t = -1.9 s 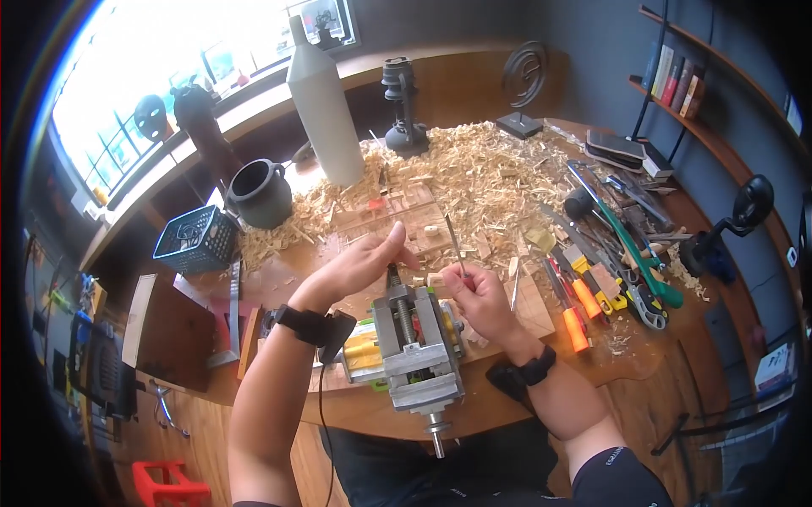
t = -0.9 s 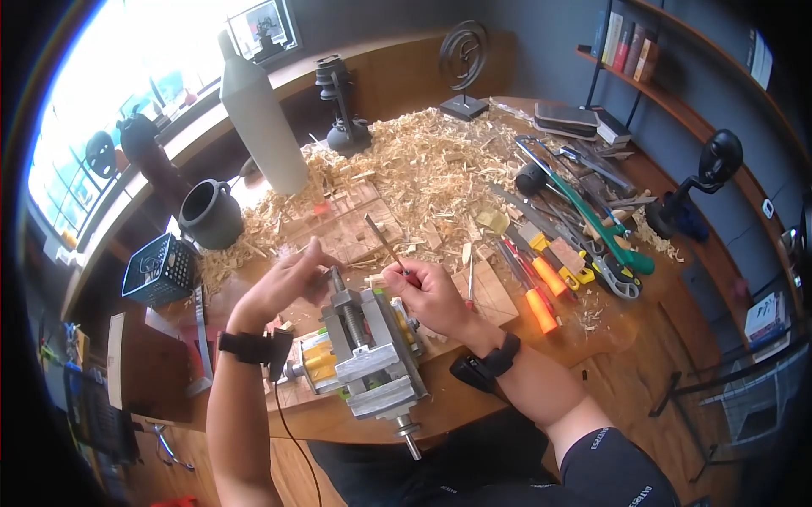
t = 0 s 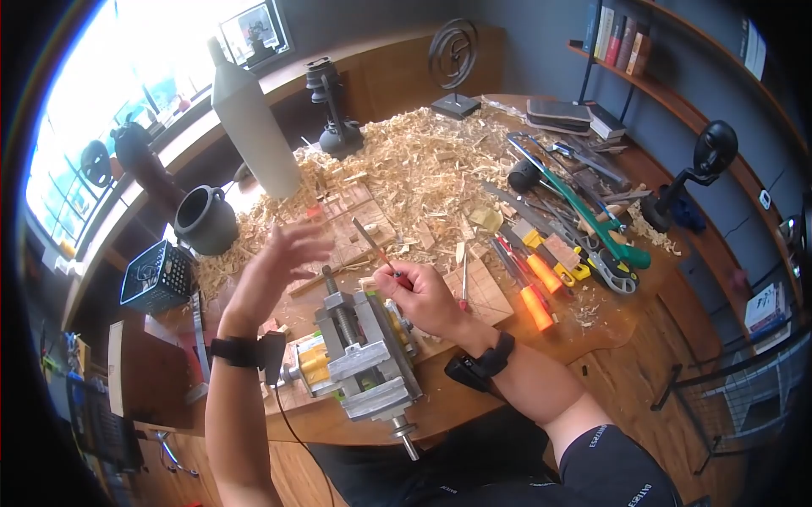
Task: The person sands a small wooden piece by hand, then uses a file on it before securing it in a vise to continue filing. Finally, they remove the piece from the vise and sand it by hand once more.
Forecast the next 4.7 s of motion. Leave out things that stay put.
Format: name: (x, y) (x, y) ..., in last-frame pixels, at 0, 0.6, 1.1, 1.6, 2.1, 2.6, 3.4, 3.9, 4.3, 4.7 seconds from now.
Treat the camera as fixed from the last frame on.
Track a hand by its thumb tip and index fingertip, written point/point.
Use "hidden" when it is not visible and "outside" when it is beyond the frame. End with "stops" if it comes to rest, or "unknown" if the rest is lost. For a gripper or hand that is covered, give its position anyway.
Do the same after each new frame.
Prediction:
small red-handled file: (384, 257) (385, 259) (389, 257) (391, 258) (390, 258) (390, 261) (422, 349) (409, 338) (415, 344) (402, 350)
small hollow wooden piece: (367, 281) (366, 283) (363, 283) (370, 285) (369, 284) (369, 284) (398, 360) stops
left hand: (269, 219)/(319, 227) (259, 216)/(308, 220) (253, 223)/(302, 228) (289, 238)/(324, 257) (307, 247)/(337, 260) (278, 242)/(302, 241) (339, 247)/(338, 252) (341, 260)/(339, 261) (321, 232)/(327, 225) (317, 242)/(325, 266)
right hand: (375, 276)/(380, 292) (374, 279)/(375, 293) (376, 279)/(375, 290) (376, 278)/(375, 291) (376, 279)/(376, 291) (374, 281)/(374, 291) (405, 370)/(394, 355) (405, 371)/(399, 355) stops

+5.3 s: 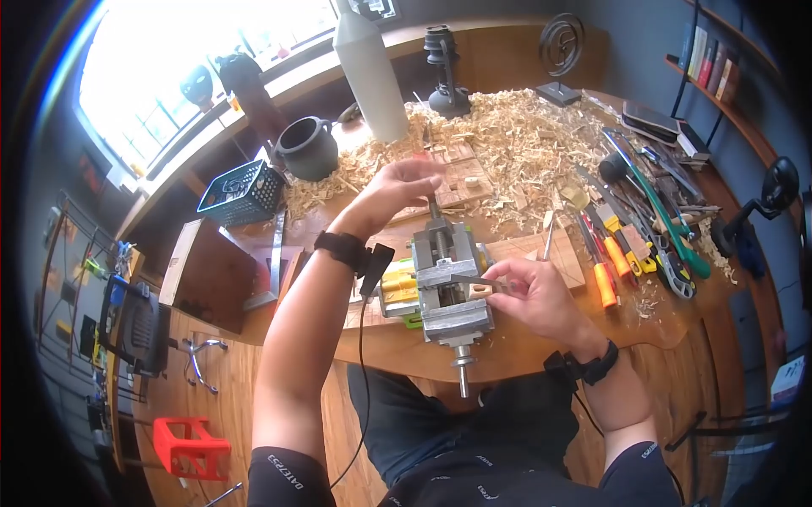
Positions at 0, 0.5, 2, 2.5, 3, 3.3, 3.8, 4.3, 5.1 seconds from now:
metal vise crank handle: (430, 195) (433, 200) (446, 190) (424, 197) (432, 199) (450, 184) (421, 199) (435, 200) (425, 202)
left hand: (440, 176)/(442, 173) (437, 168)/(436, 189) (445, 176)/(447, 188) (424, 180)/(415, 196) (437, 185)/(424, 217) (458, 184)/(454, 193) (419, 188)/(416, 199) (441, 174)/(445, 196) (427, 191)/(416, 196)

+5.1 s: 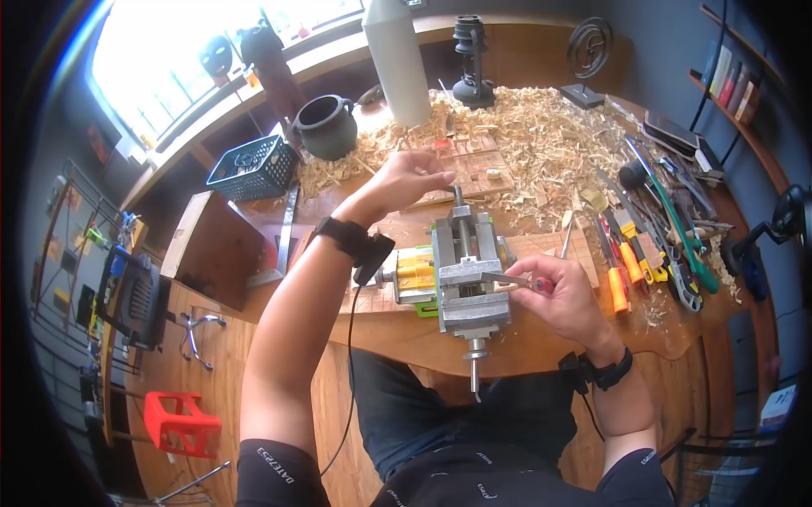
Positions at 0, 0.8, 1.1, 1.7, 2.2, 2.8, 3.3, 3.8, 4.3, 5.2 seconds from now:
small red-handled file: (518, 280) (518, 282) (518, 283) (518, 284) (518, 284) (518, 284) (517, 287) (516, 289) (519, 289) (573, 257)
metal vise crank handle: (449, 189) (473, 189) (446, 179) (455, 188) (479, 185) (481, 182) (479, 174) (477, 175) (469, 171) (449, 202)
left hand: (453, 178)/(440, 183) (483, 182)/(468, 199) (476, 179)/(457, 190) (460, 170)/(455, 192) (471, 187)/(482, 179) (469, 195)/(485, 185) (474, 188)/(482, 175) (471, 183)/(475, 181) (475, 186)/(480, 178) (448, 319)/(430, 285)

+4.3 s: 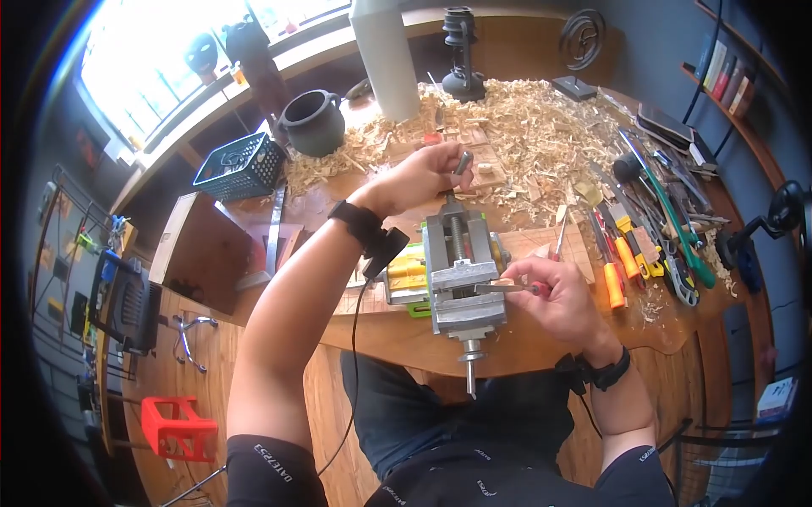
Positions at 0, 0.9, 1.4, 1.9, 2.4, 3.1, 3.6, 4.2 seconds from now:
small red-handled file: (514, 288) (570, 254) (524, 153) (489, 155) (486, 160) (455, 171) stops
metal vise crank handle: (461, 166) (440, 198) stops
tiny pale wooden block: (485, 169) (485, 169) (485, 169) (482, 167) (481, 169) (447, 176) stops
thin wooden toothpick: hidden (406, 167) (406, 167) (412, 166) (416, 167) (433, 172) stops
left hand: (467, 181)/(472, 173) (442, 321)/(422, 286) (396, 205)/(389, 204) (408, 171)/(404, 162) (406, 177)/(409, 170) (429, 179)/(428, 175) stops
right hand: (507, 296)/(505, 281) (599, 264)/(589, 262) (510, 151)/(510, 155) (485, 167)/(490, 160) (485, 169)/(488, 165) (447, 181)/(454, 175) stops

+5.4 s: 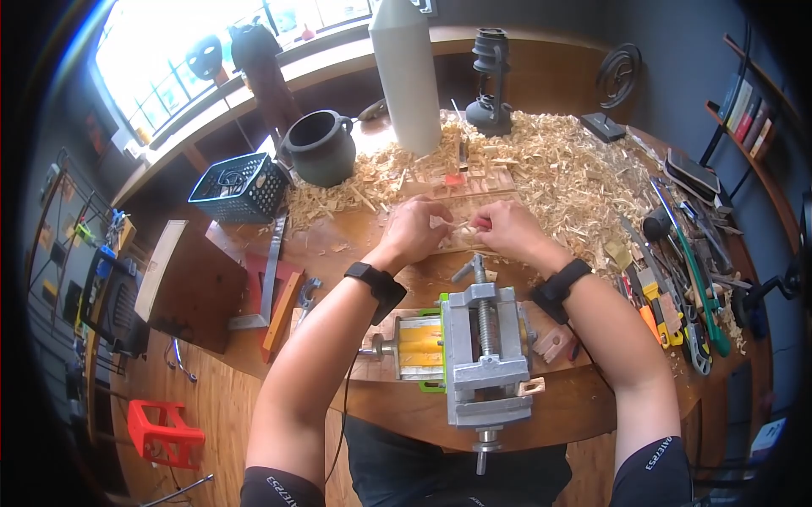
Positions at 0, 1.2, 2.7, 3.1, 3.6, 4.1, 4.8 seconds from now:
small red-handled file: (481, 222) (518, 208) (604, 401) (581, 378) (579, 387) (615, 382) (601, 355)
tiny pale wooden block: (472, 229) (505, 215) (523, 237) stops
thin wooden toothpick: (457, 224) (436, 211) (457, 247) stops
left hand: (448, 230)/(446, 221) (427, 217)/(425, 214) (506, 391)/(512, 360) (502, 385)/(511, 359) (498, 382)/(511, 357) (478, 392)/(466, 350) (501, 261)/(464, 272)
right hand: (477, 234)/(478, 226) (510, 217)/(517, 212) (620, 389)/(609, 374) (577, 366)/(573, 359) (569, 377)/(571, 357) (647, 333)/(619, 333) (478, 422)/(508, 380)

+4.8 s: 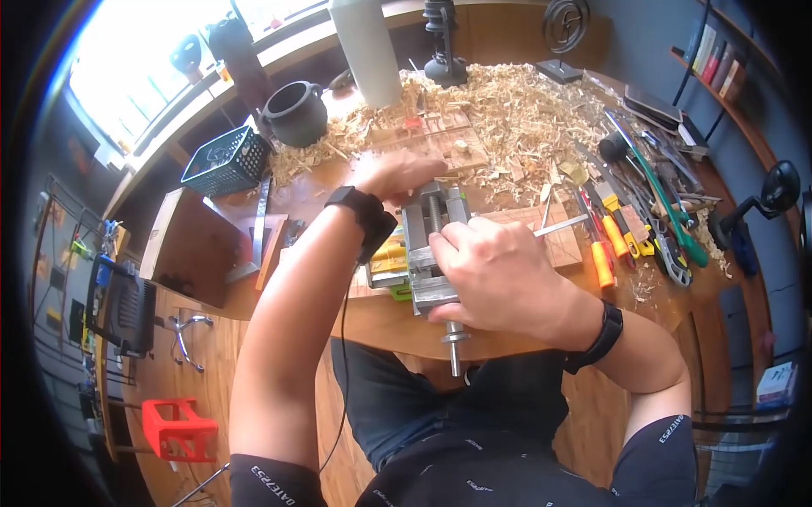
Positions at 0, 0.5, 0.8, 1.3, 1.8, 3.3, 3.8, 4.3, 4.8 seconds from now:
small red-handled file: (543, 231) (541, 231) (542, 229) (542, 231) (563, 212) (492, 254) (484, 252) (490, 251) (493, 251)
left hand: (447, 170)/(420, 188) (433, 173)/(416, 190) (444, 167)/(425, 188) (442, 172)/(444, 177) (444, 150)/(435, 149) (431, 244)/(442, 239) (428, 247)/(443, 243) (429, 245)/(442, 243) (430, 249)/(453, 235)
right hand: (438, 307)/(457, 258) (439, 307)/(454, 258) (436, 306)/(452, 256) (441, 306)/(451, 256) (444, 298)/(463, 243) (469, 217)/(506, 226) (465, 201)/(494, 232) (469, 191)/(503, 225) (467, 198)/(500, 229)

